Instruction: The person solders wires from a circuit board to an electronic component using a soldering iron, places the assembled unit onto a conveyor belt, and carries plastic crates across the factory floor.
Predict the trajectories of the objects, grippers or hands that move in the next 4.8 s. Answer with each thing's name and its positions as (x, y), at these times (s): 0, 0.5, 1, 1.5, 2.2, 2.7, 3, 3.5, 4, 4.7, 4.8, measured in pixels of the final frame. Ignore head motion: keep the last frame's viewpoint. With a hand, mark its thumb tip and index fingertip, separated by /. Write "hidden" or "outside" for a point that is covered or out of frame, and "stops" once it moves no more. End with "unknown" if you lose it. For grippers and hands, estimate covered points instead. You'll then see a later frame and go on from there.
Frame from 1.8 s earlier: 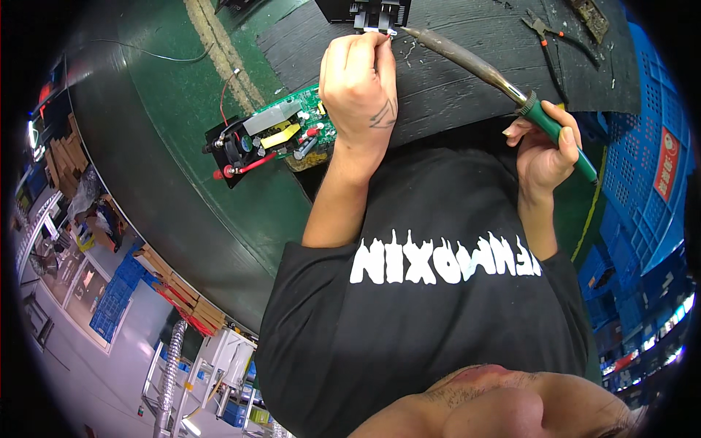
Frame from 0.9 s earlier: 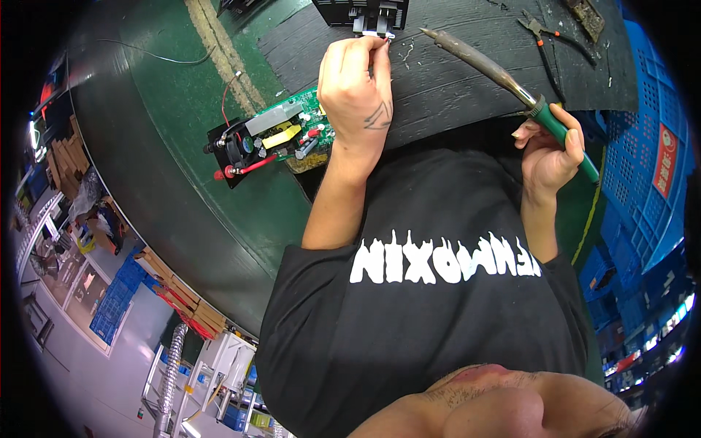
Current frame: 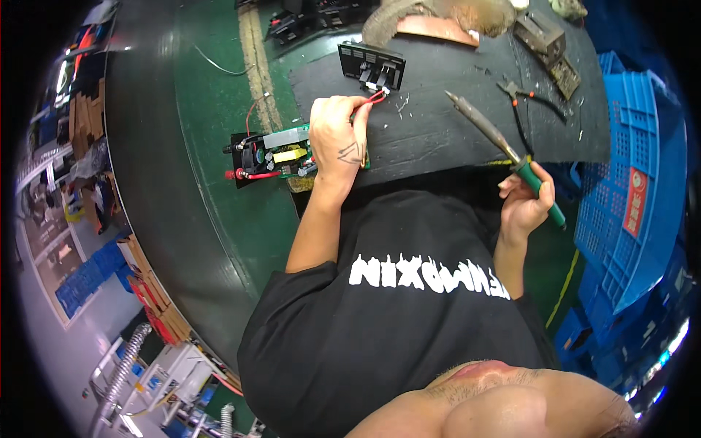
green-handled soldering iron: (510, 153) (526, 155) (512, 144) (473, 136) (610, 207) (603, 204) (601, 139) (595, 93) (596, 83) (572, 87) (573, 88)
green circuit board with wired black socket panel: (291, 153) (151, 301) (151, 217) (159, 209) (169, 282) stops
left hand: (367, 105)/(364, 102) (206, 107)/(199, 108) (134, 202)/(134, 204) (155, 254)/(161, 260) (329, 122)/(333, 116) (347, 160)/(352, 154) (351, 161)/(352, 149) (346, 157)/(342, 140) (342, 160)/(334, 142) (355, 136)/(347, 120) (370, 123)/(362, 104)
right hand: (551, 185)/(531, 163) (568, 183)/(548, 158) (565, 168)/(543, 142) (540, 157)/(518, 133) (608, 243)/(603, 206) (602, 238)/(600, 202) (613, 162)/(602, 138) (611, 116)/(594, 98) (593, 108)/(574, 92) (565, 105)/(543, 96) (565, 105)/(542, 95)

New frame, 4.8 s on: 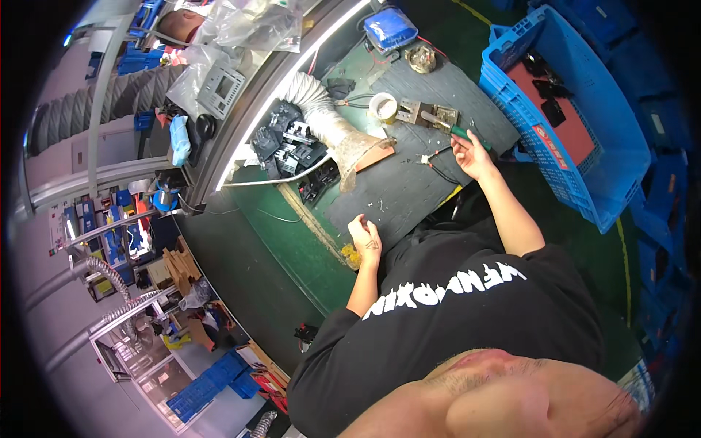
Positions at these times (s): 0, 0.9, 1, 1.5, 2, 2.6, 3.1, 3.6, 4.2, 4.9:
left hand: (369, 223)/(361, 215) (515, 170)/(516, 168) (556, 152)/(559, 146) (552, 128)/(547, 127) (545, 128)/(540, 129) (618, 174)/(614, 166) (627, 165)/(619, 160) (639, 166)/(635, 167) (581, 234)/(573, 243) (519, 271)/(520, 277)
right hand: (468, 130)/(452, 136) (541, 222)/(527, 217) (550, 239)/(540, 232) (563, 270)/(557, 263) (579, 238)/(572, 238) (599, 260)/(596, 264) (637, 141)/(633, 141) (619, 91)/(615, 95) (615, 89)/(612, 67) (577, 203)/(562, 187)

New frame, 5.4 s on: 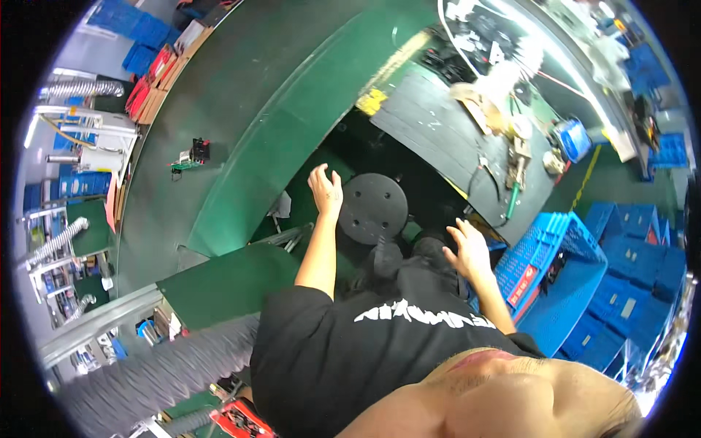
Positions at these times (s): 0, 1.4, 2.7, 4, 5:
green circuit board with loose red wires: hidden outside (356, 79) stops
left hand: (335, 173)/(326, 164) (290, 113)/(268, 119) (294, 121)/(270, 118) (511, 287)/(514, 277) (569, 297)/(571, 291)
right hand: (446, 250)/(452, 228) outside (409, 225)/(411, 201) (481, 376)/(480, 375) (565, 316)/(563, 316)

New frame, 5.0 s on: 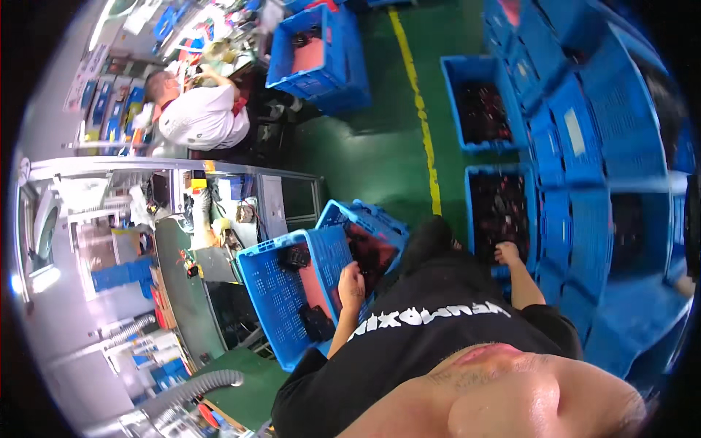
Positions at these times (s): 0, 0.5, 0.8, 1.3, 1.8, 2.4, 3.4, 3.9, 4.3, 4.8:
left hand: (357, 274)/(357, 265) (370, 165)/(371, 169) (348, 48)/(349, 50) (387, 28)/(387, 31) outside outside outside outside outside outside
right hand: (497, 244)/(497, 244) (490, 143)/(490, 147) (492, 100)/(493, 102) (504, 22)/(504, 25) (527, 41)/(527, 46) outside outside outside outside outside

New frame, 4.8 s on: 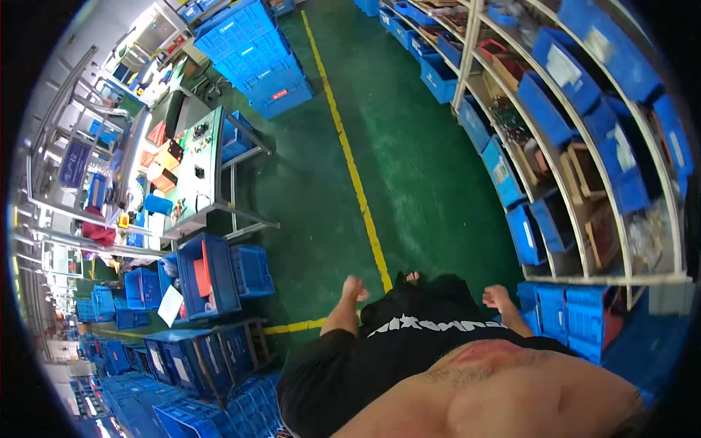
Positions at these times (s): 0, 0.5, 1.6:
left hand: (366, 282)/(361, 286) (366, 171)/(366, 173) (337, 49)/(337, 52)
right hand: (488, 288)/(486, 290) (476, 190)/(476, 193) (411, 49)/(412, 49)

